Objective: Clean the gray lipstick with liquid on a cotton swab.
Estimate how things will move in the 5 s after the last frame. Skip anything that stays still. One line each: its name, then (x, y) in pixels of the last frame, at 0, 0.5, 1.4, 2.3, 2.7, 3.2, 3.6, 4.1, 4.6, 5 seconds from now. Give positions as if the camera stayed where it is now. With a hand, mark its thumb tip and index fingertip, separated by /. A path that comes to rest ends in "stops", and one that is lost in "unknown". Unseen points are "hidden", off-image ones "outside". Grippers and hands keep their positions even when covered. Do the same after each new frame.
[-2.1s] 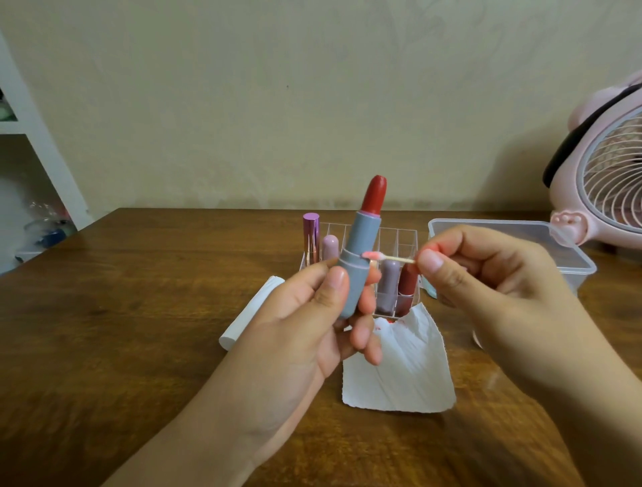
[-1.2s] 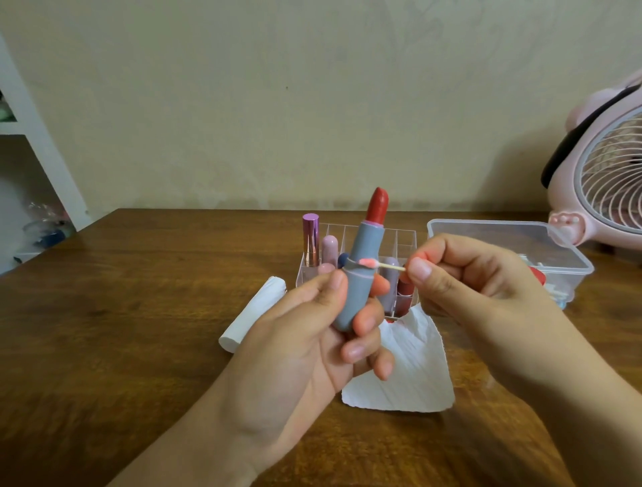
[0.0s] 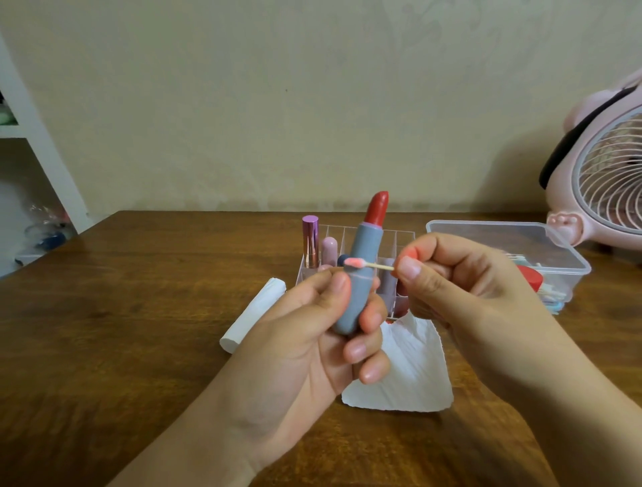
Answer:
gray lipstick with red bullet: (362, 263) (359, 263) (356, 257) (354, 252) (355, 253) (355, 253) (360, 253) (363, 250) (351, 253) (349, 248)
pink-stained cotton swab: (387, 267) (394, 266) (399, 264) (402, 261) (390, 267) (390, 261) (379, 268) (381, 265) (377, 266) (384, 262)
left hand: (355, 277)/(387, 260) (367, 290)/(380, 273) (370, 281)/(392, 268) (341, 263)/(392, 286) (339, 262)/(392, 285) (359, 282)/(384, 270) (373, 289)/(401, 267) (366, 289)/(397, 270) (376, 291)/(362, 269) (358, 281)/(365, 250)
right hand: (399, 267)/(391, 284) (401, 266)/(389, 282) (398, 264)/(398, 284) (414, 261)/(407, 281) (403, 269)/(395, 295) (402, 262)/(395, 289) (397, 266)/(390, 291) (397, 255)/(388, 290) (396, 257)/(383, 289) (403, 254)/(390, 289)

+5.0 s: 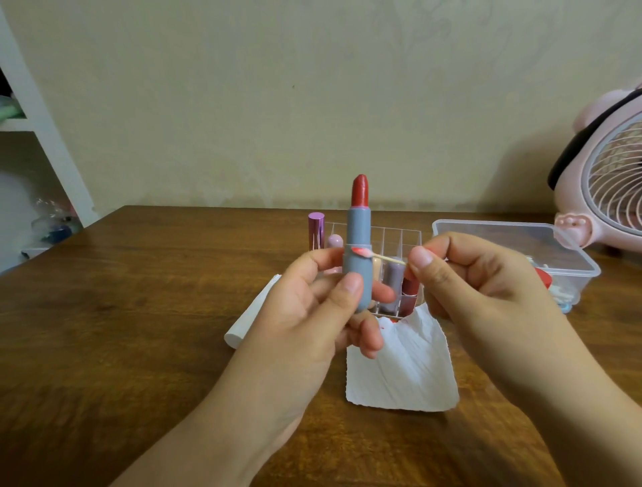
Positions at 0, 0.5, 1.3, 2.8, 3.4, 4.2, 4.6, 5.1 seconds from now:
gray lipstick with red bullet: (358, 245) (336, 248) (344, 254) (341, 304) (335, 312) stops
gray lipstick cap: hidden hidden hidden (310, 320) (310, 320) (300, 307) (312, 262) (325, 274)
pink-stained cotton swab: (393, 260) (391, 266) (372, 268) (403, 275) (393, 283) (396, 278) (396, 264) (362, 294)
left hand: (367, 278)/(373, 247) (374, 288)/(341, 262) (380, 293)/(347, 274) (353, 311)/(334, 291) (349, 323)/(328, 303) (300, 281)/(302, 263) (302, 243)/(322, 255) (315, 250)/(343, 258)
right hand: (414, 252)/(398, 287) (411, 253)/(396, 285) (392, 263)/(378, 286) (407, 279)/(395, 295) (396, 286)/(386, 305) (397, 280)/(386, 295) (399, 265)/(388, 278) (383, 306)/(369, 308)

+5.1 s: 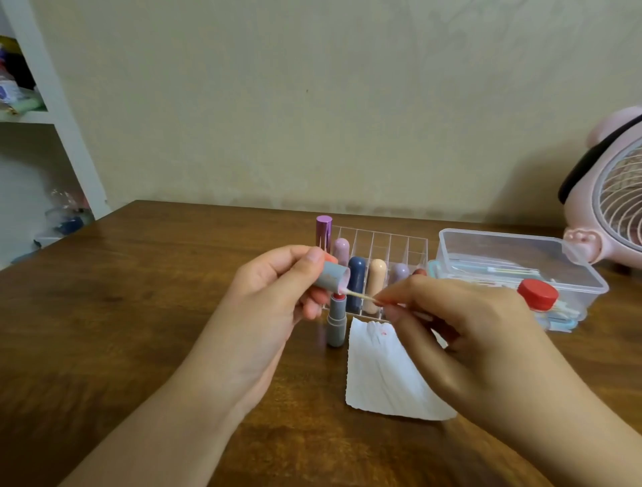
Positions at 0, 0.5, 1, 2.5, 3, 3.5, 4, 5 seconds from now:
gray lipstick with red bullet: (337, 318) (337, 318) (337, 318) (337, 318) (337, 318) (338, 314) (375, 303) (408, 313)
gray lipstick cap: (331, 276) (330, 274) (323, 268) (324, 277) (302, 312) (317, 328) hidden hidden
pink-stained cotton swab: (367, 298) (381, 289) (376, 284) (378, 287) (391, 343) (385, 357) stops
left hand: (323, 252)/(349, 262) (319, 252)/(347, 262) (314, 246)/(346, 260) (312, 251)/(331, 264) (313, 301)/(302, 301) (357, 325)/(334, 287) (394, 335)/(388, 315) (407, 316)/(429, 327)
right hand: (387, 311)/(373, 312) (391, 303)/(377, 304) (391, 301)/(375, 307) (391, 295)/(383, 311) (385, 341)/(397, 357) (368, 328)/(386, 322) (356, 313)/(345, 300) (400, 288)/(367, 303)

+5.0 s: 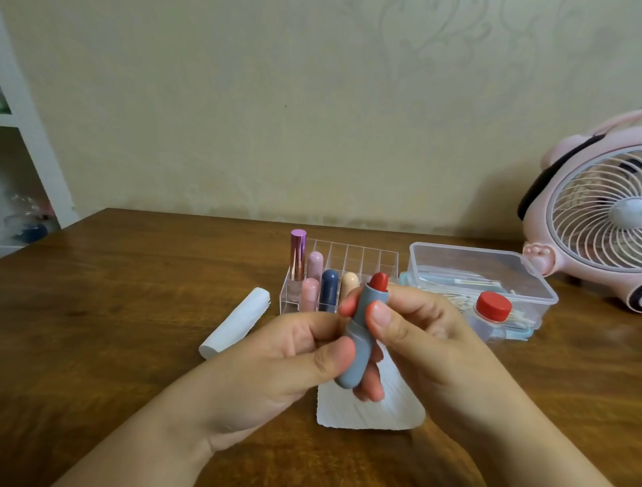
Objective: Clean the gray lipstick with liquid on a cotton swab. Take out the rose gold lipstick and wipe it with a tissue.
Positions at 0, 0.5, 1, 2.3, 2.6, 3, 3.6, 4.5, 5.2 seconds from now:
gray lipstick with red bullet: (362, 330) (358, 332) (360, 320) (252, 261) (279, 264) (304, 285) (314, 285) (304, 236) hidden
gray lipstick cap: hidden hidden hidden (279, 356) (361, 264) (360, 272) (348, 275) (309, 225) hidden
left hand: (368, 331)/(392, 340) (361, 336)/(394, 352) (375, 339)/(382, 354) (267, 262)/(267, 256) (282, 272)/(286, 256) (301, 287)/(315, 278) (302, 283)/(302, 259) (271, 259)/(275, 249) (272, 263)/(275, 248)
right hand: (362, 304)/(333, 318) (368, 309)/(333, 323) (361, 293)/(335, 306) (280, 348)/(247, 334) (358, 273)/(363, 249) (368, 279)/(360, 255) (344, 276)/(346, 261) (307, 226)/(303, 214) (284, 227)/(297, 226)

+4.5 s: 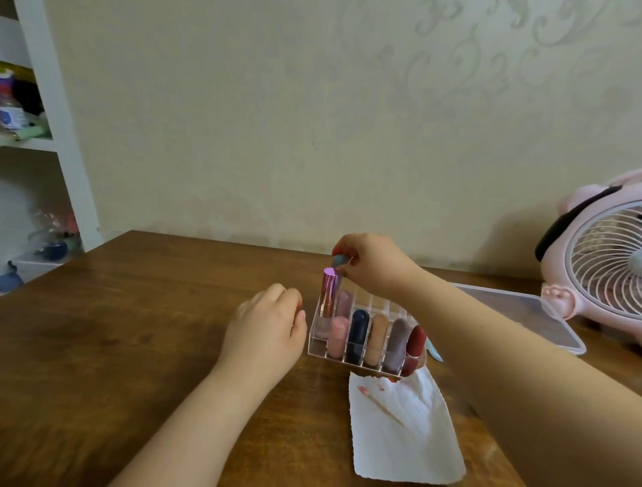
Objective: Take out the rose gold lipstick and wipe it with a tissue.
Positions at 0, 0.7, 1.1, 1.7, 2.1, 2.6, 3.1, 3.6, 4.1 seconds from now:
gray lipstick with red bullet: (337, 275) hidden hidden (338, 290) stops
rose gold lipstick: (325, 312) (324, 313) (339, 274) (361, 375) (357, 370) (313, 327) (323, 335) (361, 355) (378, 365)
metallic purple lipstick cap: (328, 287) (328, 286) (357, 248) (403, 368) (418, 362) (363, 390) (334, 413) (327, 461) (327, 461)
left hand: (306, 297)/(307, 287) (308, 302)/(308, 286) (360, 289)/(335, 252) (373, 383)/(375, 364) (367, 377)/(373, 372) (322, 344)/(321, 333) (329, 349)/(334, 344) (357, 367)/(389, 379) (390, 406)/(385, 379)
right hand: (337, 263)/(332, 250) (318, 266)/(329, 264) (360, 211)/(363, 221) (399, 340)/(394, 362) (424, 325)/(411, 339) (356, 383)/(370, 384) (319, 418)/(343, 388) (409, 349)/(389, 324) (396, 356)/(363, 354)

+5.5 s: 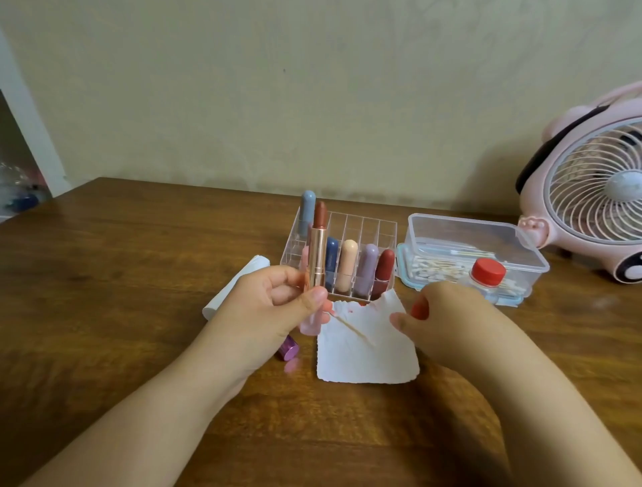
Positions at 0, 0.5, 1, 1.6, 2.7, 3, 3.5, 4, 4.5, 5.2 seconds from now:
pink-stained cotton swab: (351, 327) (351, 327) (351, 327) (351, 327) (312, 422) (325, 363) (309, 343) stops
rose gold lipstick: (316, 270) (313, 270) (341, 281) (306, 261) (275, 241) (260, 226) (274, 220) (307, 249) (296, 248) (332, 264)
white tissue sheet: (366, 341) (377, 300) (364, 292) (351, 302) (300, 274) (290, 259) (315, 249) (367, 272) (345, 296) (347, 272)
left hand: (330, 285)/(328, 282) (321, 283)/(322, 277) (349, 292)/(337, 296) (315, 266)/(317, 268) (287, 247)/(285, 249) (272, 234)/(272, 234) (288, 240)/(292, 232) (319, 257)/(321, 251) (321, 254)/(327, 262) (338, 286)/(351, 276)
right hand: (383, 309)/(399, 312) (399, 269)/(405, 277) (390, 268)/(392, 282) (382, 276)/(385, 247) (306, 421)/(319, 416) (313, 358)/(316, 363) (382, 248)/(360, 267) (371, 247)/(378, 244) (365, 251)/(361, 235) (392, 238)/(341, 253)

